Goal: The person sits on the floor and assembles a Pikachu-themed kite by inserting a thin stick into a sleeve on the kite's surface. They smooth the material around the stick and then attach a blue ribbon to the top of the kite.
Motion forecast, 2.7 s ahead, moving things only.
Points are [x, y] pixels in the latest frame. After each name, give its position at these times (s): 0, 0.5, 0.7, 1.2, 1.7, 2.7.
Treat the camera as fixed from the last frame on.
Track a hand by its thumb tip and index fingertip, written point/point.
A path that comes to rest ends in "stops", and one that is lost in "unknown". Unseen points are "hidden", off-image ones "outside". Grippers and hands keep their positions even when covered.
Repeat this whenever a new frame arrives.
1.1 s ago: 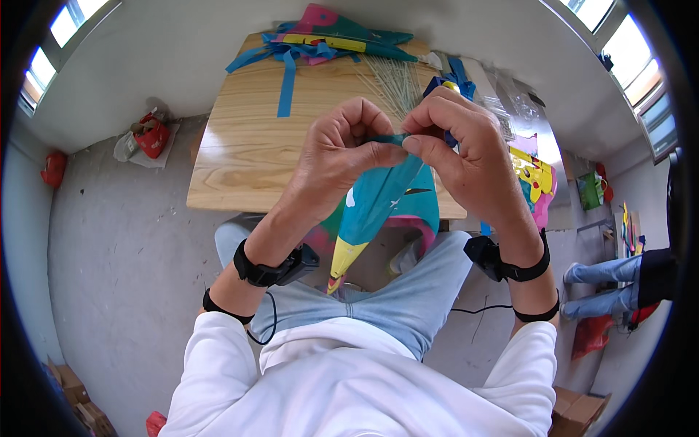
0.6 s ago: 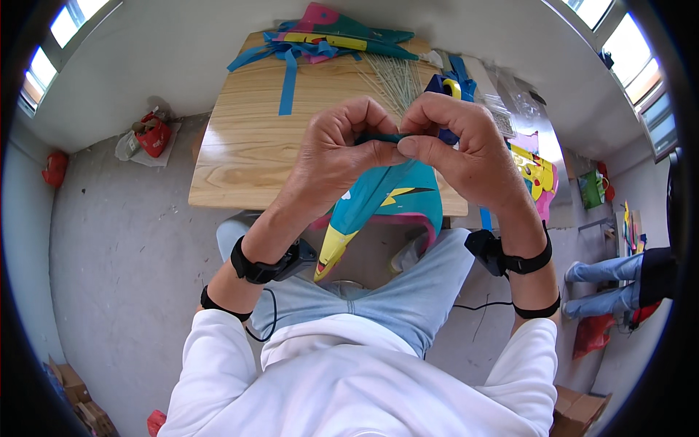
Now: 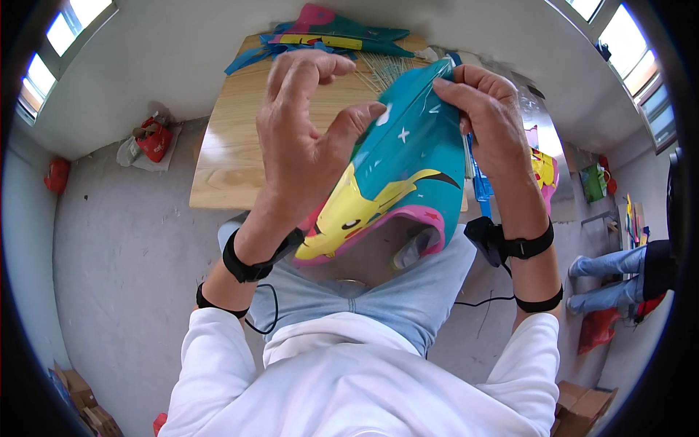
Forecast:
teal and pink Pikachu kite: [388, 175] [338, 151] [331, 170] [273, 167] [274, 170] [295, 147]
blue ribbon strip: [279, 85] [279, 85] [279, 85] [279, 85] [279, 85] [273, 38]
left hand: [377, 108]/[348, 67] [283, 79]/[288, 68] [275, 81]/[282, 76] [294, 185]/[276, 160] [240, 181]/[224, 169] [277, 99]/[268, 92]
right hand: [438, 83]/[437, 93] [400, 101]/[411, 70] [370, 165]/[365, 147] [329, 179]/[336, 171] [319, 171]/[322, 154] [368, 207]/[369, 165]

